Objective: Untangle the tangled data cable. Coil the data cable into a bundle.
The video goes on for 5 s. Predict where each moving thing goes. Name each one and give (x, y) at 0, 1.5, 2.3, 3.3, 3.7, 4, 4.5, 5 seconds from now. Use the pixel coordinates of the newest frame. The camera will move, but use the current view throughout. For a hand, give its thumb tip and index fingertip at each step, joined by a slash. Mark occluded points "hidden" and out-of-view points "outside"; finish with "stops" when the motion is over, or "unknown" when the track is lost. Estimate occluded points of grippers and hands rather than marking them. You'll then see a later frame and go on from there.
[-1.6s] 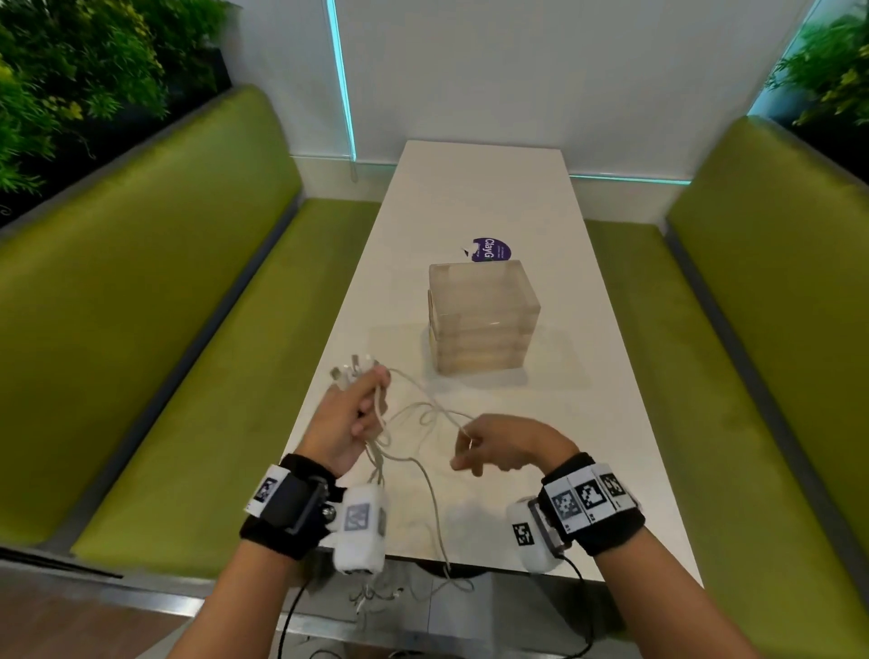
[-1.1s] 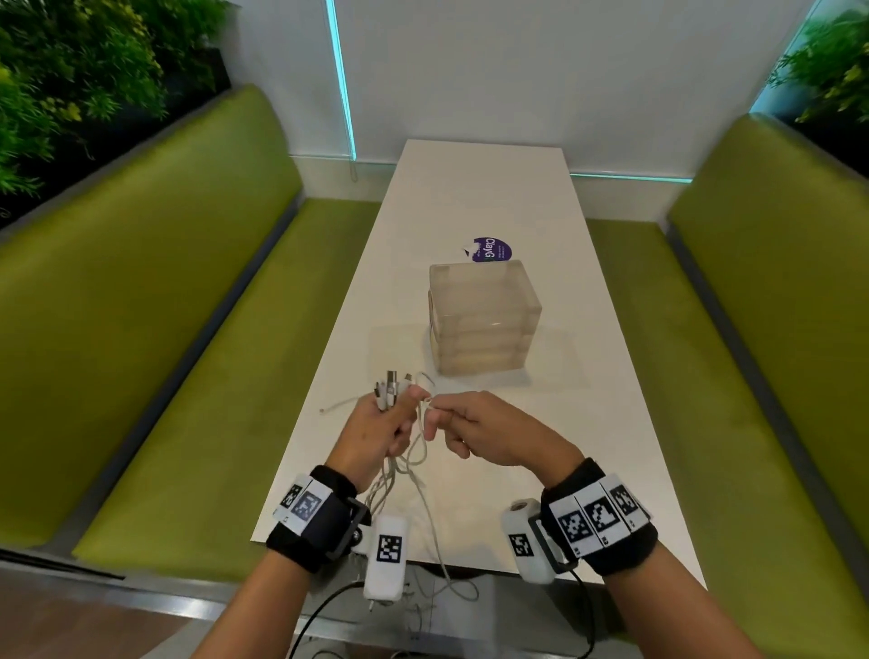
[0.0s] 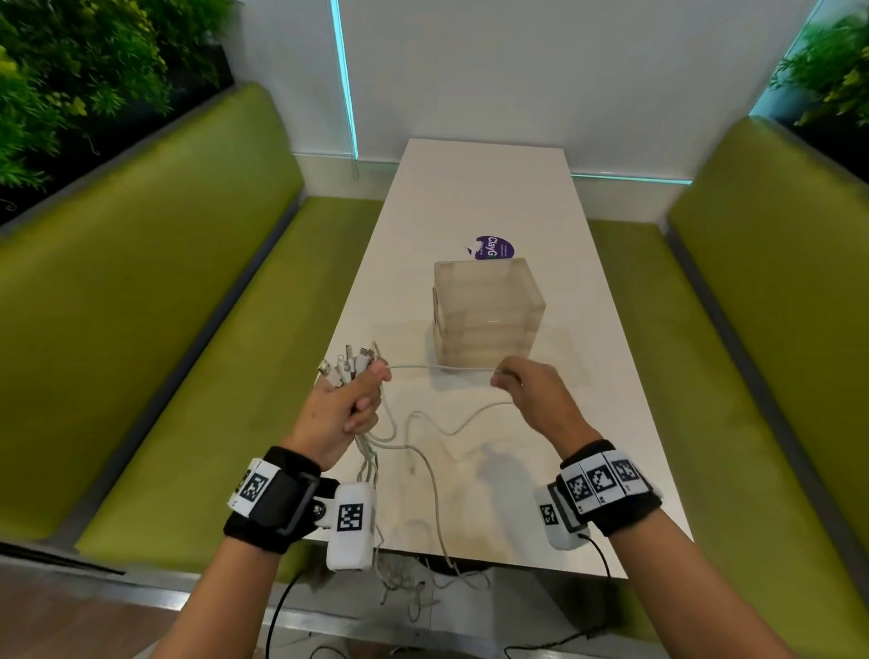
white data cable bundle: (377, 428) (385, 443) (386, 442) (411, 465) (380, 448) (435, 397) (472, 342) (479, 334)
left hand: (378, 364)/(383, 379) (391, 370)/(399, 384) (395, 373)/(399, 389) (442, 411)/(445, 438) (402, 359)/(410, 387) (453, 279)/(478, 298) (438, 186)/(517, 244) (462, 186)/(528, 235)
right hand: (498, 377)/(498, 387) (490, 507)/(472, 510) (489, 559)/(477, 534) (461, 475)/(462, 404) (476, 524)/(472, 521) (465, 376)/(460, 321) (482, 260)/(486, 253) (494, 244)/(491, 224)

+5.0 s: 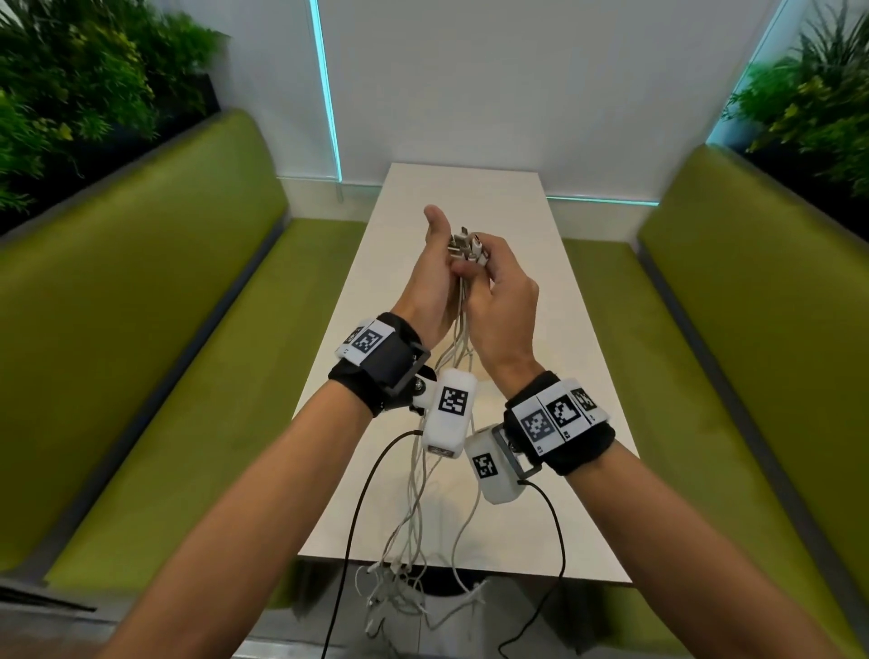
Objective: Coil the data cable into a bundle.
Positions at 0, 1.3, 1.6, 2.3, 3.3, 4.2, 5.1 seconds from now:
white data cable bundle: (458, 342) (462, 353) (469, 351) (417, 386) (427, 357) (436, 367) (487, 301)
left hand: (438, 206)/(500, 251) (476, 279)/(487, 315) (483, 299)/(490, 336) (469, 309)/(442, 345) (442, 276)/(452, 301) (426, 259)/(436, 270) (475, 322)/(480, 318)
right hand: (469, 260)/(466, 241) (470, 181)/(466, 200) (470, 172)/(466, 186) (464, 340)/(455, 325) (467, 262)/(471, 286) (422, 326)/(419, 359) (487, 250)/(479, 276)

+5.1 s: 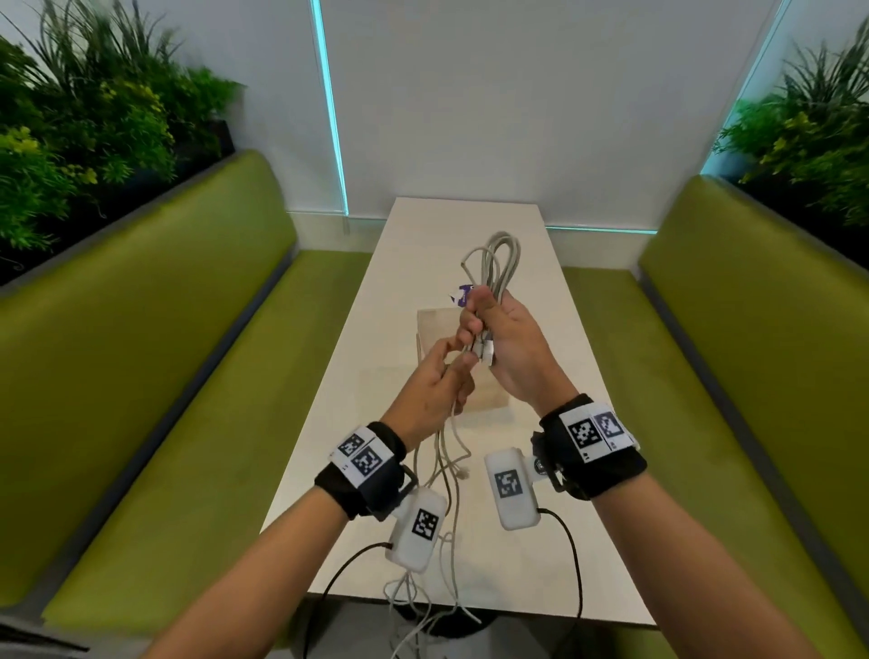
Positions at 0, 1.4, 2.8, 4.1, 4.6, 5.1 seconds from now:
white data cable bundle: (481, 333) (437, 406) (455, 382) (442, 362) (442, 364) (451, 370)
left hand: (469, 354)/(475, 349) (474, 382)/(469, 413) (461, 371)/(476, 397) (441, 306)/(454, 317) (461, 317)/(450, 325) (467, 313)/(464, 326)
right hand: (480, 285)/(472, 310) (468, 394)/(463, 405) (479, 357)/(497, 361) (427, 379)/(433, 384) (421, 389)/(422, 407) (426, 381)/(440, 399)

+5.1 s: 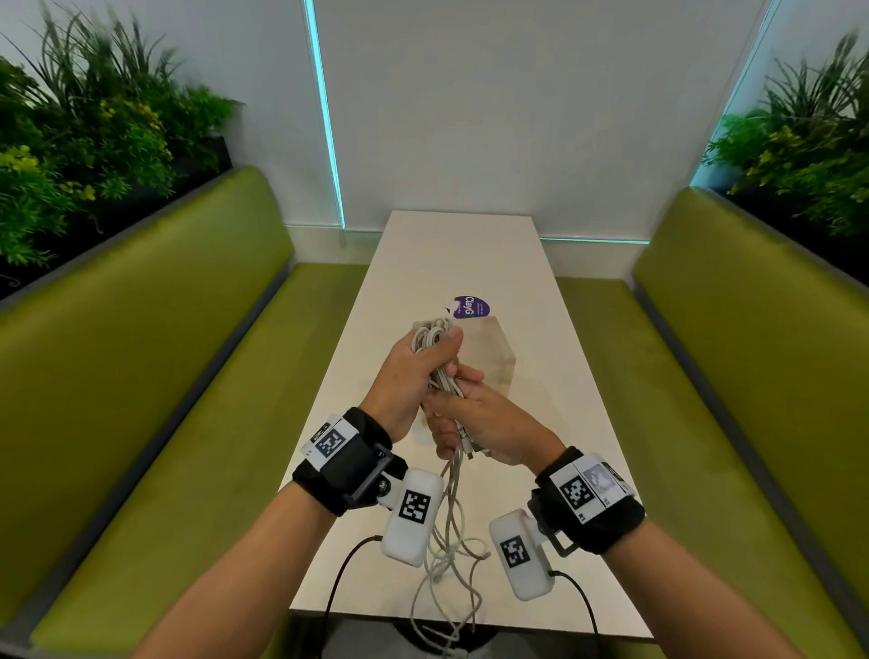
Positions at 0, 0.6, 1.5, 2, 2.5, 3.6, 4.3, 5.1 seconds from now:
white data cable bundle: (444, 383) (494, 320) (573, 255) (498, 271) (466, 344) (468, 392) (457, 316) (433, 372)
left hand: (460, 326)/(457, 339) (470, 373)/(473, 408) (454, 432)/(459, 445) (486, 333)/(498, 347) (408, 310)/(462, 380) (493, 398)/(485, 413) (411, 319)/(438, 326) (445, 336)/(432, 316)
right hand: (420, 393)/(434, 412) (471, 299)/(477, 323) (548, 223)/(550, 238) (469, 245)/(474, 261) (480, 376)/(480, 373) (480, 417)/(494, 416) (451, 333)/(462, 350) (421, 397)/(415, 395)

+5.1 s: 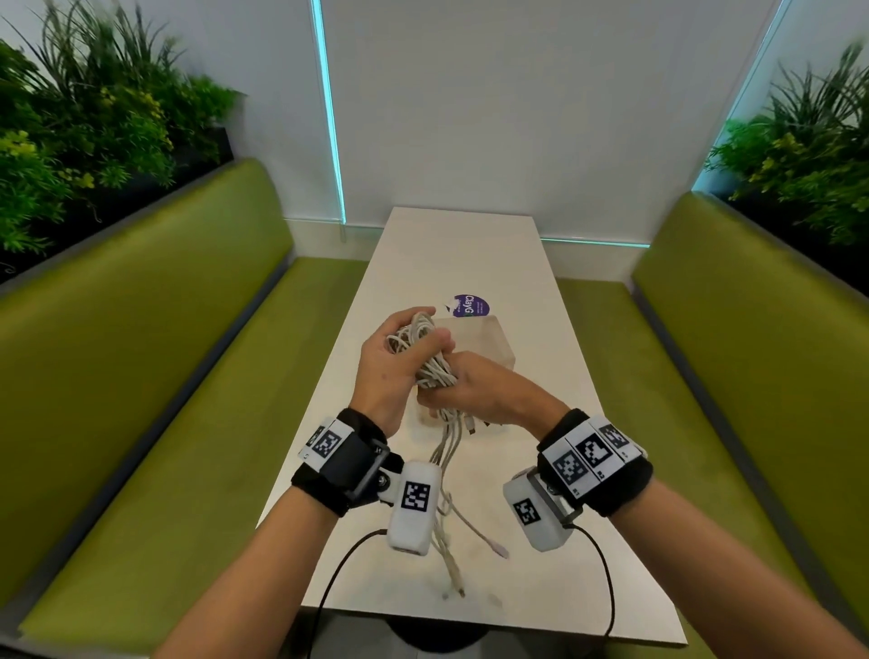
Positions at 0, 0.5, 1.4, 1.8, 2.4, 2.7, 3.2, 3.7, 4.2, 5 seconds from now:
white data cable bundle: (434, 371) (440, 382) (511, 305) (490, 311) (471, 412) (462, 417) (466, 390) (472, 326) (438, 353) (434, 370)
left hand: (448, 335)/(435, 314) (457, 328)/(442, 339) (457, 382)/(464, 419) (445, 366)/(449, 400) (438, 360)/(494, 418) (482, 432)/(484, 424) (472, 412)/(472, 393) (413, 350)/(428, 372) (378, 315)/(422, 314) (444, 337)/(428, 326)
right hand: (421, 395)/(416, 393) (407, 395)/(427, 422) (481, 295)/(484, 307) (467, 340)/(483, 350) (483, 415)/(487, 406) (482, 425)/(478, 411) (481, 403)/(486, 399) (461, 345)/(475, 356) (414, 381)/(427, 380) (422, 397)/(421, 401)

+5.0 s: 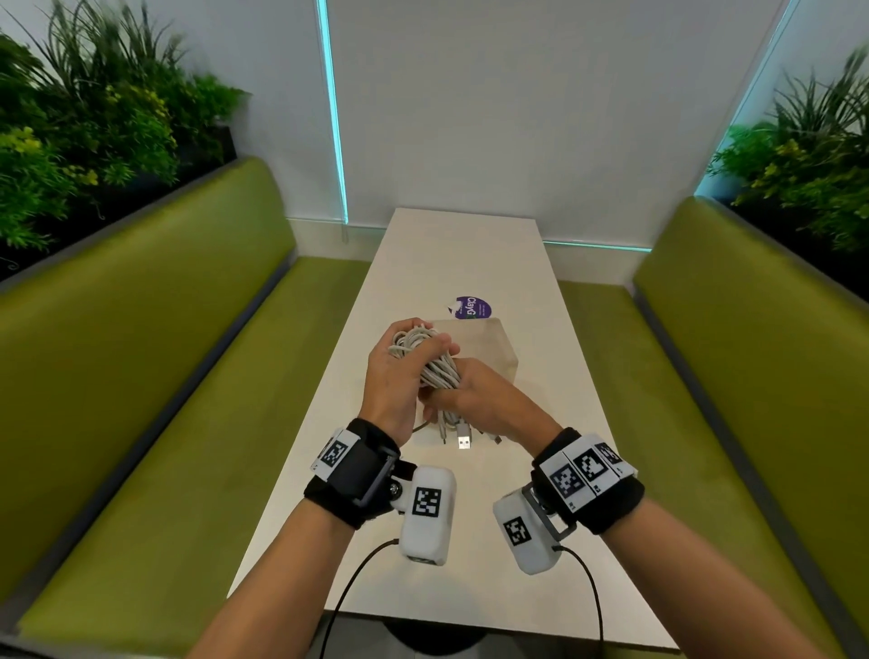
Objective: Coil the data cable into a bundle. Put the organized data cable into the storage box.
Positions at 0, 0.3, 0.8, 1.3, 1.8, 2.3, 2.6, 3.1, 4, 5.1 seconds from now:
white data cable bundle: (439, 372) (459, 350) (464, 356) (462, 364) (455, 370) (433, 381) (405, 378) (354, 396) (393, 440) (392, 446)
translucent plastic storage box: (478, 356) (478, 356) (478, 356) (478, 356) (478, 356) (478, 356) (478, 356) (445, 354) (460, 415) (457, 417)
clear drawer with yellow handle: hidden hidden hidden hidden hidden hidden hidden hidden (450, 476) (442, 530)
left hand: (449, 340)/(433, 329) (463, 352)/(429, 315) (434, 344)/(433, 354) (419, 332)/(415, 304) (433, 340)/(421, 316) (451, 365)/(446, 336) (418, 357)/(406, 341) (374, 368)/(361, 364) (423, 425)/(419, 385) (425, 424)/(430, 410)
right hand: (426, 399)/(425, 404) (446, 360)/(445, 370) (443, 367)/(442, 374) (442, 382)/(441, 391) (435, 391)/(436, 399) (406, 407)/(411, 418) (383, 408)/(386, 402) (413, 386)/(431, 369) (493, 450)/(480, 409) (441, 556)/(439, 550)

